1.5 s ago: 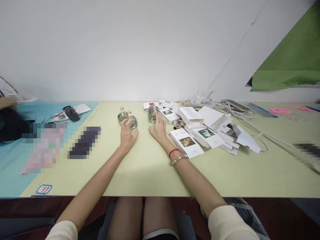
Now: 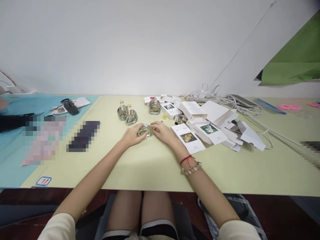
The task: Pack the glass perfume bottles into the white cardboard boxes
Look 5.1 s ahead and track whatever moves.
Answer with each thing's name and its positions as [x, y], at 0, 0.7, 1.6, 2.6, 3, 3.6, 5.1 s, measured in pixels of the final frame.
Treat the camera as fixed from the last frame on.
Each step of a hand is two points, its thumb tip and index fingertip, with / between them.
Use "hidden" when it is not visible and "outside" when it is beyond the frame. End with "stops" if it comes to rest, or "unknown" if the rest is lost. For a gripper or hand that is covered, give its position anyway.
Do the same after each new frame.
small silver spray pump: hidden [157, 125] [152, 122] [147, 124] [147, 124] [146, 125] [150, 120]
right hand: [153, 130]/[149, 128] [163, 125]/[159, 123] [152, 122]/[151, 119] [148, 128]/[146, 117] [147, 128]/[146, 119] [146, 128]/[145, 122] [156, 118]/[154, 113]

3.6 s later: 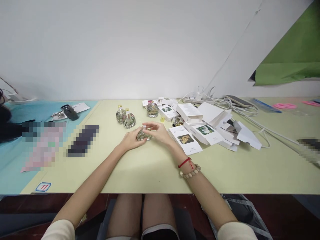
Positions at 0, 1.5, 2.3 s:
right hand: [144, 131]/[143, 125] [153, 121]/[151, 116] [146, 128]/[143, 125]

